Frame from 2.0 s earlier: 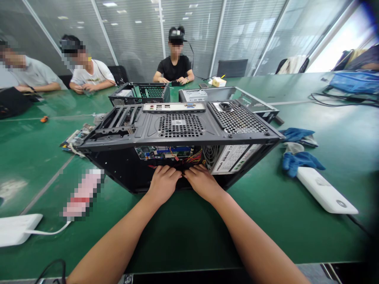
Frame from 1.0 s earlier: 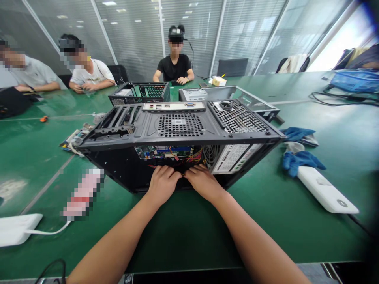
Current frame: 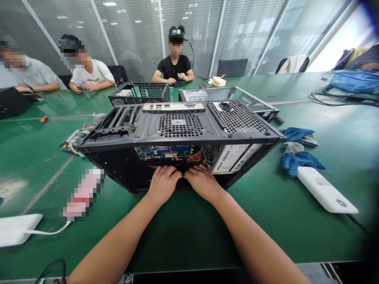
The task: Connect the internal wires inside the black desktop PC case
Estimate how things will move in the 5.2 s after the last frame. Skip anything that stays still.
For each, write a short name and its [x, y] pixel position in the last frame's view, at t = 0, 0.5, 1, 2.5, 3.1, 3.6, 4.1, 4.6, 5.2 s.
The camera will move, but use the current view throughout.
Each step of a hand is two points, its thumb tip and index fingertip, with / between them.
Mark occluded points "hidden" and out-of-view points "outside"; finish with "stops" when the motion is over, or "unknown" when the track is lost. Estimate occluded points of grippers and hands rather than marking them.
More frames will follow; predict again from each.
right hand: [186, 177]/[187, 179] [186, 175]/[188, 178] [186, 176]/[183, 172] [198, 171]/[190, 167] [206, 168]/[196, 159] [191, 170]/[189, 166] [183, 172]/[184, 174] [186, 172]/[186, 176] [186, 172]/[187, 176]

